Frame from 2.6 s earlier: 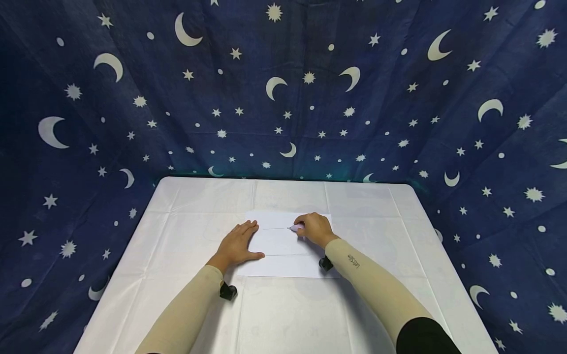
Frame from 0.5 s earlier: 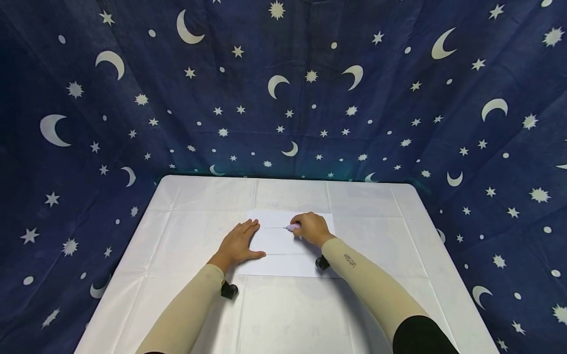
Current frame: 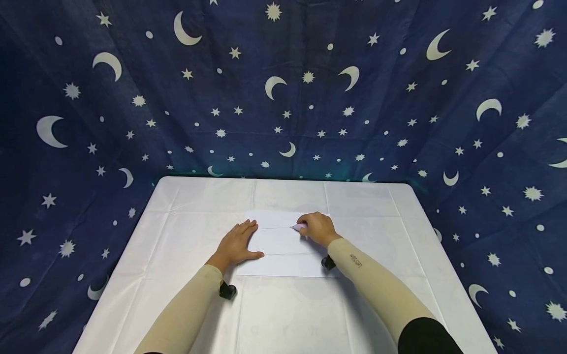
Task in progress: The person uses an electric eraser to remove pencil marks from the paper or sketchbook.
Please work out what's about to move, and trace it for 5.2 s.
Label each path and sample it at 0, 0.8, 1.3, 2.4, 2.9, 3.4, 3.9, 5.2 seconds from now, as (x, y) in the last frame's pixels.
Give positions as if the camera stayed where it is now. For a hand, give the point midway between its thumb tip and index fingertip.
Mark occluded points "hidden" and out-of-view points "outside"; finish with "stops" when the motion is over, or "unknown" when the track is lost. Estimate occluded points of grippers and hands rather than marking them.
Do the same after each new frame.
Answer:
lilac electric eraser: (299, 227) (291, 227) (291, 227) (286, 227) (290, 227) (286, 228) (285, 227) (281, 228)
right hand: (301, 228) (293, 229) (292, 229) (287, 229) (290, 228) (287, 229) (286, 228) (281, 229)

